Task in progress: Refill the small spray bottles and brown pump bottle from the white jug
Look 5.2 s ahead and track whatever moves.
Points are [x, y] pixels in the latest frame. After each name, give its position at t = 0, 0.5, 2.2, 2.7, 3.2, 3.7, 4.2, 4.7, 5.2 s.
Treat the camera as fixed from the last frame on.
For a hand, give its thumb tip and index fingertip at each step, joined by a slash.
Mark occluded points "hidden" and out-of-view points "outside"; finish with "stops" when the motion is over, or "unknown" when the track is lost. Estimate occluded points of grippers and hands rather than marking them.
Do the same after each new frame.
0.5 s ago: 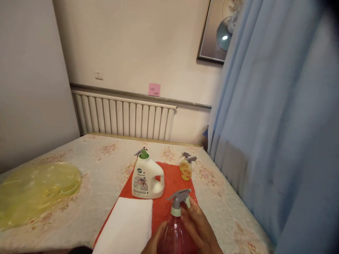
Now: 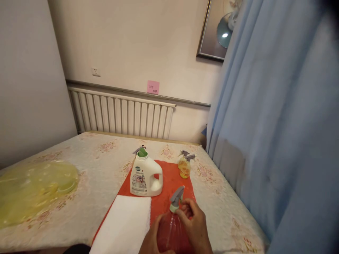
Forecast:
white detergent jug with green spout: [144, 176] [144, 176] [144, 176] [143, 177] [138, 174] [151, 159] [182, 181] [190, 204] [187, 207]
pink translucent spray bottle: [170, 229] [168, 226] [163, 212] [163, 212] [164, 211] [162, 211] stops
grey spray head with pale green collar: [177, 198] [182, 193] [173, 183] [170, 182] [166, 182] [160, 181] stops
right hand: [177, 208]/[181, 205] [177, 202]/[177, 199] [172, 183]/[173, 183] [155, 177]/[155, 173] [149, 170]/[149, 168] [165, 155]/[165, 153] [195, 170]/[196, 171] [205, 195]/[200, 191] [203, 205]/[191, 196]

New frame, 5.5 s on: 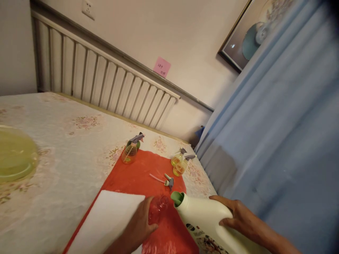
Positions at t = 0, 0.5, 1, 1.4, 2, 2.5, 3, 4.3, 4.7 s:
right hand: [224, 223]/[209, 207] [220, 223]/[206, 210] [219, 222]/[203, 206] [220, 221]/[207, 210] [219, 219]/[206, 205] [219, 217]/[205, 205] stops

